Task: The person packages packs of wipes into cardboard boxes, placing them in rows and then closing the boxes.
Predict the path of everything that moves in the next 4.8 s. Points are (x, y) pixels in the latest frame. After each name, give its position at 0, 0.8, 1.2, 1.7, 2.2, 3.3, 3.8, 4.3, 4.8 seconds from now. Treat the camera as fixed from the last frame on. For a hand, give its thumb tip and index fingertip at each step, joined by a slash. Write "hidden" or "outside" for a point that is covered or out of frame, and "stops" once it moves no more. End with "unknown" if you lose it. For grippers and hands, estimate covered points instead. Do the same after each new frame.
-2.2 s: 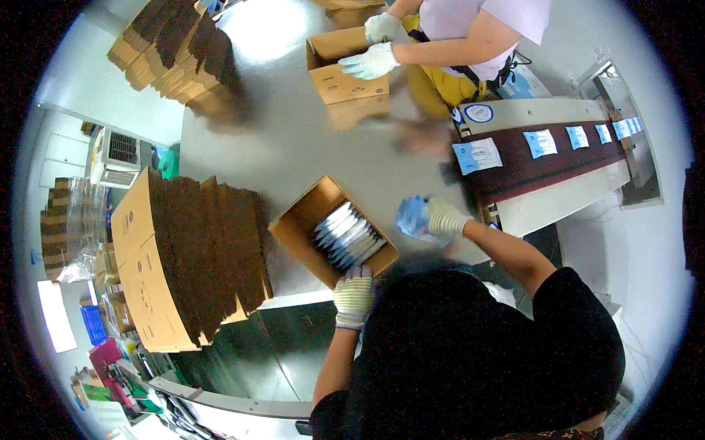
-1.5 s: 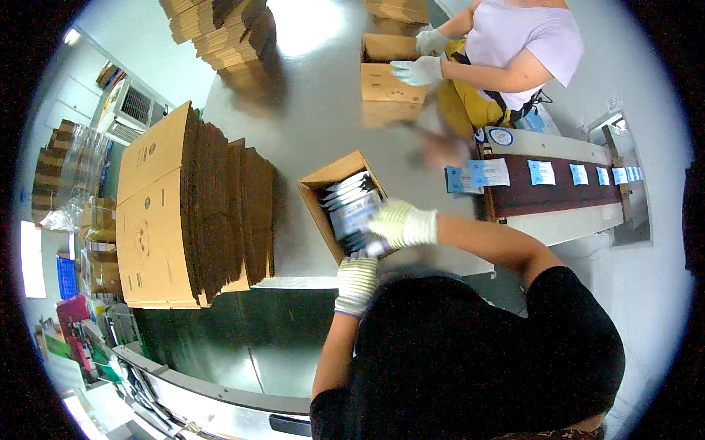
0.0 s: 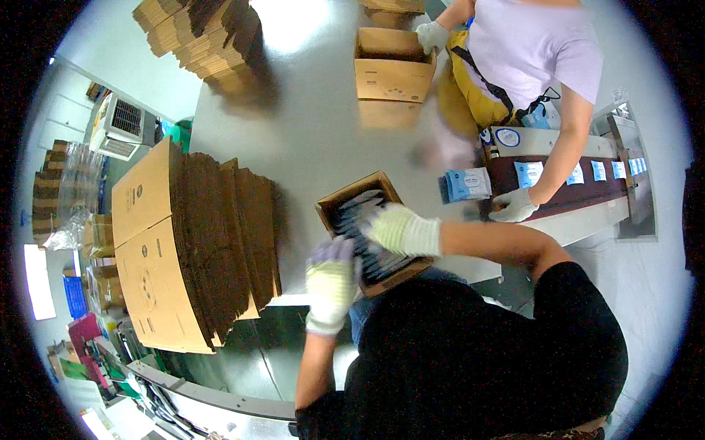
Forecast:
brown cardboard box: (372, 232) (289, 41) (281, 6) stops
brown cardboard box: (151, 247) (151, 247) (146, 269) (397, 259) (379, 266) (372, 250) (376, 270) (372, 250) (370, 213)
left hand: (355, 262)/(350, 243) (221, 340)/(195, 345) (224, 343)/(208, 335) (338, 375)/(323, 362) (310, 296)/(301, 294) (333, 273)/(319, 270) (393, 255)/(395, 230) (382, 251)/(377, 239) (321, 249)/(334, 236)
right hand: (377, 244)/(372, 229) (259, 127)/(254, 100) (381, 245)/(378, 228) (488, 141)/(462, 131) (448, 216)/(449, 204) (415, 239)/(418, 204) (419, 284)/(419, 269) (383, 235)/(386, 226) (427, 221)/(428, 192)

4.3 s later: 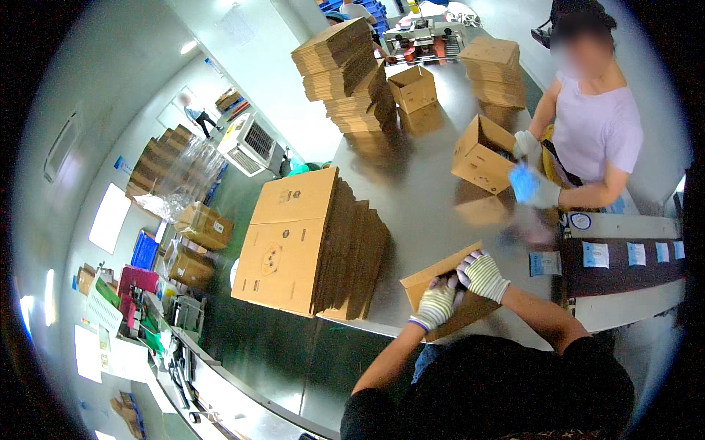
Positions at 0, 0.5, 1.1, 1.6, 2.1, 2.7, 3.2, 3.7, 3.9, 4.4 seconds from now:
brown cardboard box: (452, 291) (457, 256) (450, 286) (446, 277) (434, 274) stops
left hand: (459, 290)/(458, 281) (414, 274)/(426, 270) (405, 318)/(408, 299) (444, 320)/(441, 318) (435, 325)/(433, 319) (412, 396)/(411, 387) (398, 399)/(395, 394) (421, 326)/(422, 306) (422, 323)/(420, 323) (431, 331)/(425, 325)
right hand: (463, 276)/(467, 271) (493, 255)/(499, 239) (458, 319)/(461, 302) (456, 325)/(459, 323) (454, 321)/(457, 320) (448, 329)/(455, 321) (446, 328)/(455, 318) (448, 325)/(455, 319) (452, 322)/(457, 322) (446, 329)/(445, 320)

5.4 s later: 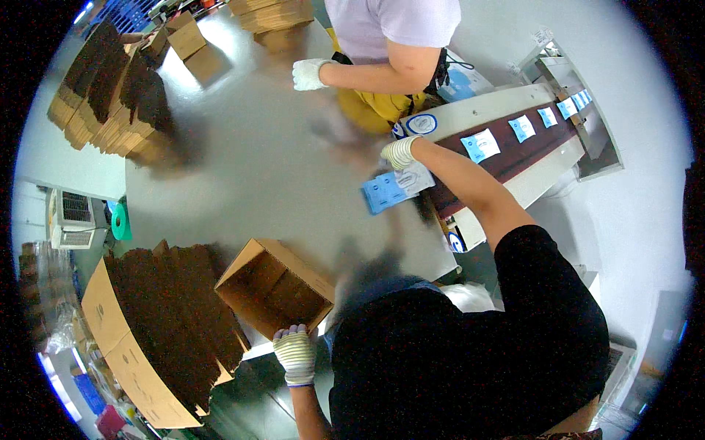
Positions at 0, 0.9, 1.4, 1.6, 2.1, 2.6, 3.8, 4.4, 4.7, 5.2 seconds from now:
bunch of blue and white wipe packs: (397, 188) (318, 295) (312, 291) (307, 304) (305, 298) stops
bunch of blue and white wipe packs: hidden (395, 195) (395, 195) (395, 195) (395, 195) (383, 194) (375, 268) (281, 278) (282, 286) (282, 286)
left hand: (315, 331)/(304, 332) (331, 330)/(327, 322) (337, 332)/(334, 330) (330, 333)/(327, 330) (320, 321)/(311, 323) (318, 318)/(315, 322) (325, 319)/(320, 315) (332, 318)/(327, 315) (331, 321)/(324, 319) (324, 320)/(318, 318)
right hand: (397, 172)/(392, 165) (329, 323)/(308, 295) (325, 315)/(311, 307) (334, 335)/(313, 326) (362, 302)/(351, 292) (389, 201)/(385, 191) (379, 275)/(373, 252) (289, 289)/(273, 279) (319, 318)/(294, 304) (391, 262)/(384, 241)

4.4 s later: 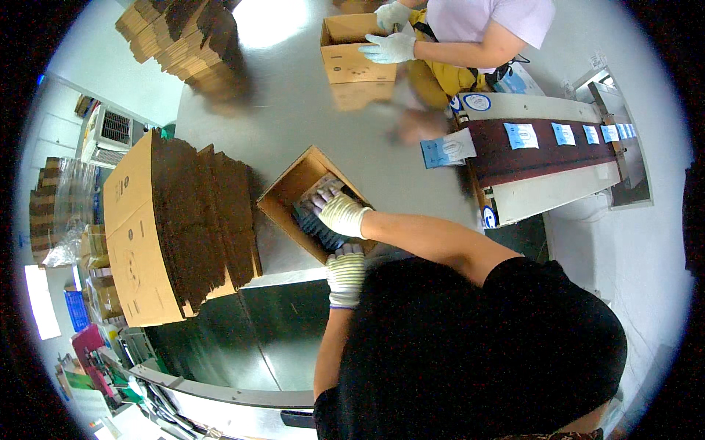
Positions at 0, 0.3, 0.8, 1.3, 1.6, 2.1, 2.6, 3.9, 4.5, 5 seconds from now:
brown cardboard box: (315, 206) (312, 204) (337, 198) (333, 193) (327, 191) (322, 190) (309, 201) (293, 212) (273, 149) outside
bunch of blue and white wipe packs: (444, 151) (444, 151) (444, 151) (444, 151) (444, 151) (436, 158) (379, 190) (302, 195) (296, 148) hidden
left hand: (356, 255)/(352, 252) (354, 261)/(346, 258) (348, 256)/(342, 252) (349, 257)/(343, 254) (349, 260)/(344, 255) (349, 259)/(343, 252) (353, 256)/(349, 253) (352, 260)/(351, 256) (214, 301)/(199, 296) (184, 299)/(171, 302)
right hand: (322, 217)/(308, 205) (347, 244)/(327, 223) (427, 209)/(423, 190) (450, 146)/(446, 135) (451, 138)/(444, 130) (440, 174)/(431, 153) (392, 221)/(384, 182) (318, 203)/(320, 201) (333, 213)/(331, 209) (275, 171)/(272, 156)

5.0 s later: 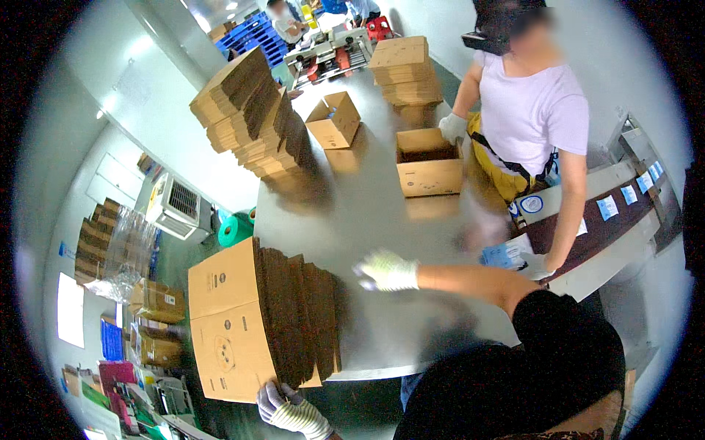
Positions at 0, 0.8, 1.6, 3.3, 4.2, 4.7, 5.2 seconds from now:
brown cardboard box: (334, 120) (373, 72) (373, 72) (373, 72) (373, 72) hidden hidden
brown cardboard box: (229, 321) (429, 307) (415, 318) (387, 292) (405, 306) (384, 304) (385, 312)
left hand: (283, 384)/(269, 385) (365, 369)/(366, 367) (359, 353)/(323, 342) (355, 331)/(355, 322) (427, 351)/(420, 349) (400, 355)/(392, 355) (419, 353)/(409, 356)
right hand: (364, 284)/(360, 270) (473, 239)/(467, 223) (442, 265)/(457, 240) (430, 291)/(438, 259) (423, 336)/(429, 324) (412, 349)/(422, 339) (415, 347)/(422, 340)

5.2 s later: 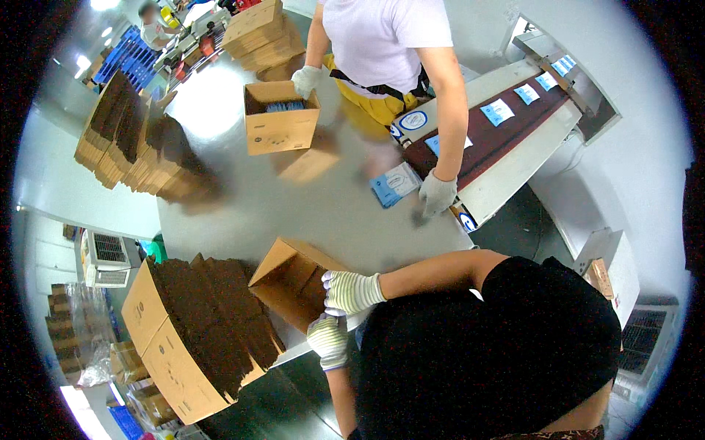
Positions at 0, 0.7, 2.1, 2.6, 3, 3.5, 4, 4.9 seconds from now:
brown cardboard box: (297, 286) (298, 286) (297, 286) (297, 284) (296, 282) (302, 286) (303, 286) (312, 285)
bunch of blue and white wipe packs: hidden hidden (397, 184) (397, 184) (397, 184) (397, 184) (397, 184) (374, 246)
left hand: (343, 315)/(335, 320) (344, 313)/(335, 319) (343, 316)/(335, 321) (342, 315)/(335, 320) (343, 314)/(335, 319) (340, 315)/(332, 317) (342, 315)/(334, 316) (353, 316)/(349, 311)
right hand: (333, 312)/(338, 303) (332, 312)/(339, 303) (333, 312)/(337, 303) (334, 312)/(337, 302) (331, 310)/(334, 301) (357, 225)/(355, 215) (401, 168)/(398, 164) (382, 263)/(374, 236)

